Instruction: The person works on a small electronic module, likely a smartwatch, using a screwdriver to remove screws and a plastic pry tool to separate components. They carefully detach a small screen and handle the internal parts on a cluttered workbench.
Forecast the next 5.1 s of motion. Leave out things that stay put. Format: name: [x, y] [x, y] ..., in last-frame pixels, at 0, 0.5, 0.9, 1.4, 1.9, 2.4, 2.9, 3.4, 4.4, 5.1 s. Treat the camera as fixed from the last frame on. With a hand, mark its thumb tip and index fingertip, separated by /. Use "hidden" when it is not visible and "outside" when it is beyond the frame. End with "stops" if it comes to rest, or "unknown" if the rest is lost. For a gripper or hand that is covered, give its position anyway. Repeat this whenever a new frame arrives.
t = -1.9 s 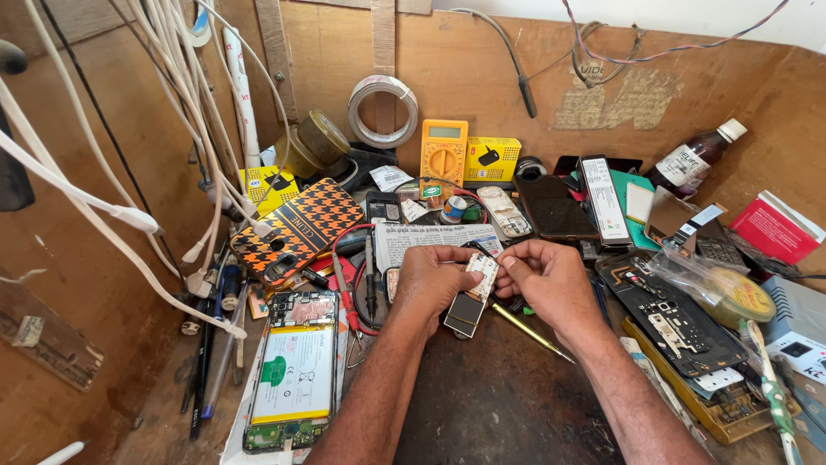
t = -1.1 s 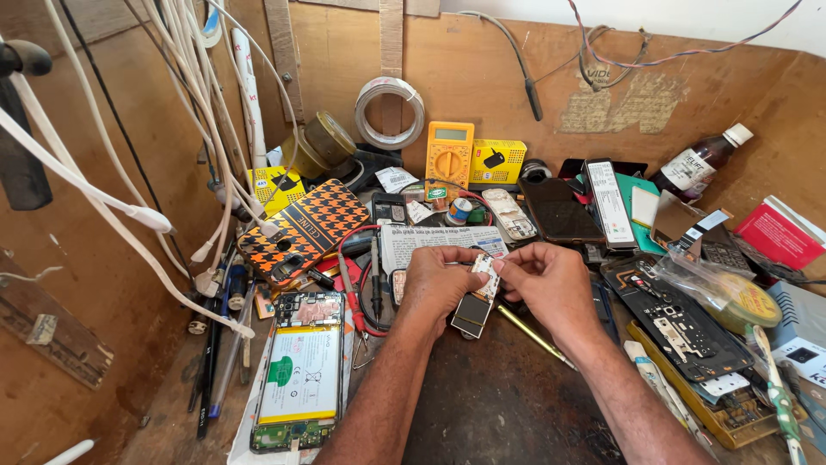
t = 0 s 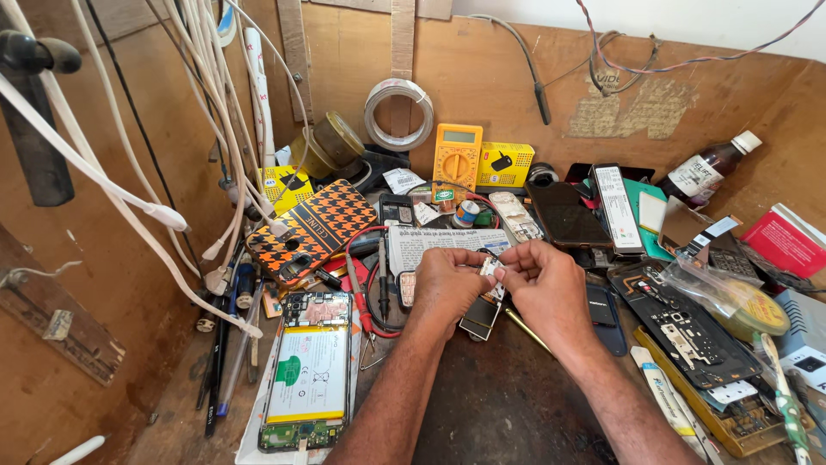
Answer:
right hand: [502, 272]/[508, 263] [498, 272]/[517, 265] [499, 273]/[518, 267] [509, 267]/[503, 257] [508, 265]/[501, 258] [508, 265]/[501, 257] [511, 262]/[505, 256] [505, 264]/[514, 249] [537, 287]/[537, 282] [545, 280]/[545, 275]

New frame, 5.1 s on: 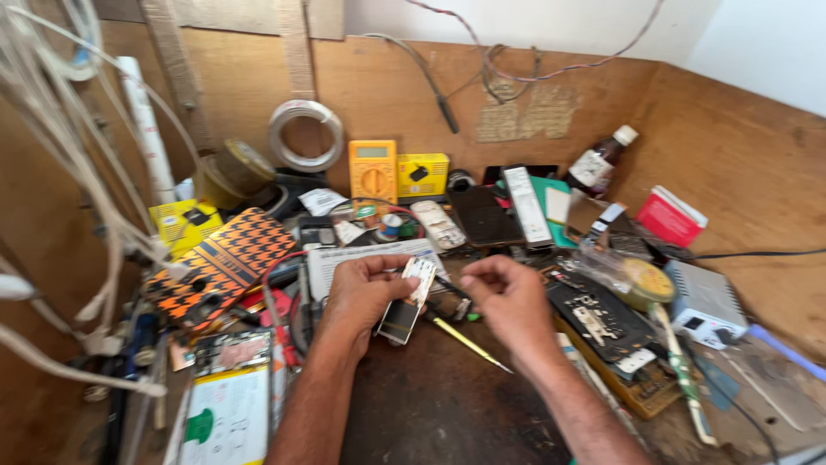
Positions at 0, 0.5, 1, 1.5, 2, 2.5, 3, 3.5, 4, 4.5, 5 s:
small phone circuit board with screen: [408, 301] [406, 295] [417, 307] [424, 288] [443, 246] [410, 256] [401, 256] [403, 261] stops
left hand: [418, 282]/[415, 262] [415, 278]/[410, 256] [424, 287]/[418, 259] [373, 232]/[415, 258] [355, 228]/[403, 253] [416, 263]/[416, 270] [406, 266]/[406, 265] stops
right hand: [463, 282]/[464, 277] [450, 275]/[445, 271] [437, 278]/[434, 279] [458, 266]/[453, 268] [478, 256]/[474, 249] [443, 271]/[441, 262] [449, 271]/[438, 272] [444, 276]/[437, 280] [443, 285]/[438, 286] stops

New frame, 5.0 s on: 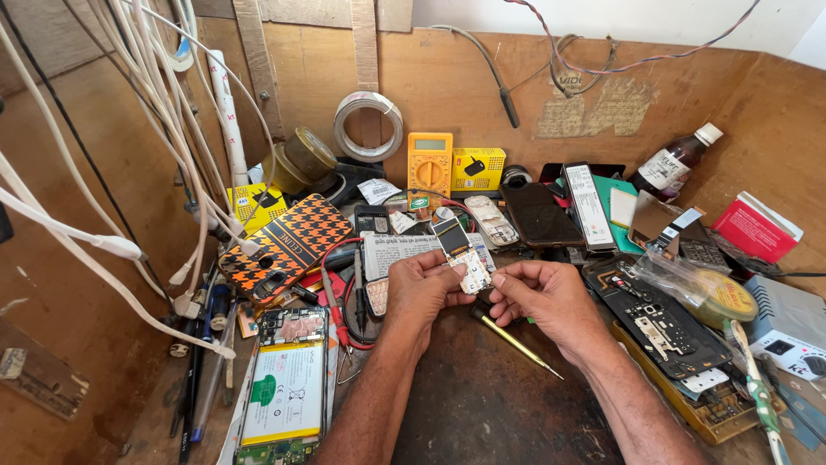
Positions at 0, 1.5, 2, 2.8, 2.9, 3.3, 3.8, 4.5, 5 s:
small phone circuit board with screen: [462, 254] [455, 254] [456, 257] [453, 259] [454, 257] [453, 256] [450, 248] [478, 258] [482, 265]
left hand: [464, 265]/[464, 257] [463, 265]/[468, 258] [464, 268]/[468, 262] [462, 268]/[466, 262] [463, 266]/[467, 259] [461, 265]/[465, 261] [459, 253]/[460, 253] [484, 267]/[484, 262] [486, 273]/[486, 270]
right hand: [499, 281]/[491, 284] [498, 269]/[491, 266] [498, 274]/[492, 267] [493, 276]/[490, 277] [496, 265]/[490, 265] [510, 260]/[502, 257] [566, 240]/[563, 237] [653, 257]/[650, 260] [714, 339]/[739, 343]

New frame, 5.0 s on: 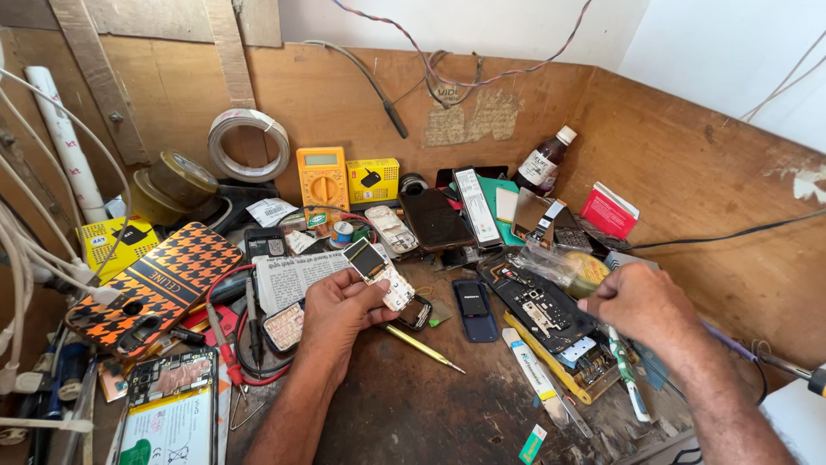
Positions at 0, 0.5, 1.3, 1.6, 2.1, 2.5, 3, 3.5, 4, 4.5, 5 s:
black smartphone inner frame: [537, 301] [533, 299] [478, 305] [470, 308] stops
white keypad dome sheet: [577, 350] [577, 350] [577, 350] [577, 350] [577, 350] [577, 350] [564, 338] [584, 295] [572, 311] stops
right hand: [583, 310]/[602, 310] [572, 311]/[587, 318] [519, 313]/[536, 323] [566, 299]/[574, 304] [584, 330]/[583, 317] [589, 318]/[596, 309] [572, 339]/[596, 349] [598, 296]/[608, 307] [571, 317]/[581, 315] [556, 339]/[561, 333] [557, 343]/[568, 342]

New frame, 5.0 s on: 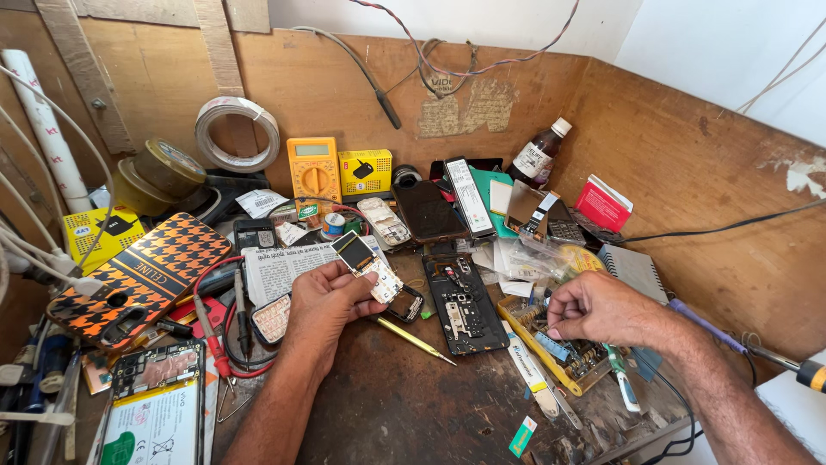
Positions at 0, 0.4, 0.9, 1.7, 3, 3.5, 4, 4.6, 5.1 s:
left hand: [374, 275]/[375, 273] [374, 275]/[375, 270] [367, 270]/[368, 267] [358, 269]/[363, 263] [367, 278]/[367, 268] stops
right hand: [551, 337]/[562, 336] [554, 302]/[555, 302] [443, 294]/[439, 287] [404, 285]/[400, 281] [403, 298]/[399, 292] [401, 298]/[400, 294] [408, 295]/[407, 290] [403, 293]/[401, 290] [400, 293]/[399, 287]

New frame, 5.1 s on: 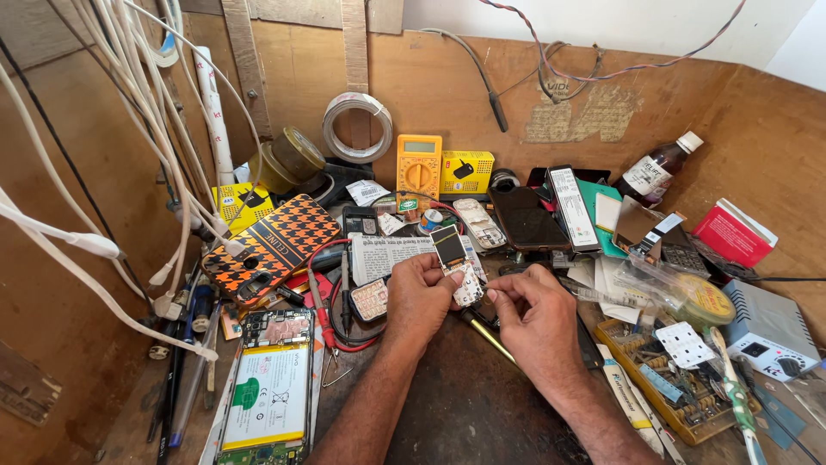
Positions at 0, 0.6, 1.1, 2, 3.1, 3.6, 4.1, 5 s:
right hand: [493, 295]/[492, 289] [493, 299]/[490, 295] [491, 300]/[491, 295] [499, 307]/[504, 303] [495, 290]/[491, 286] stops

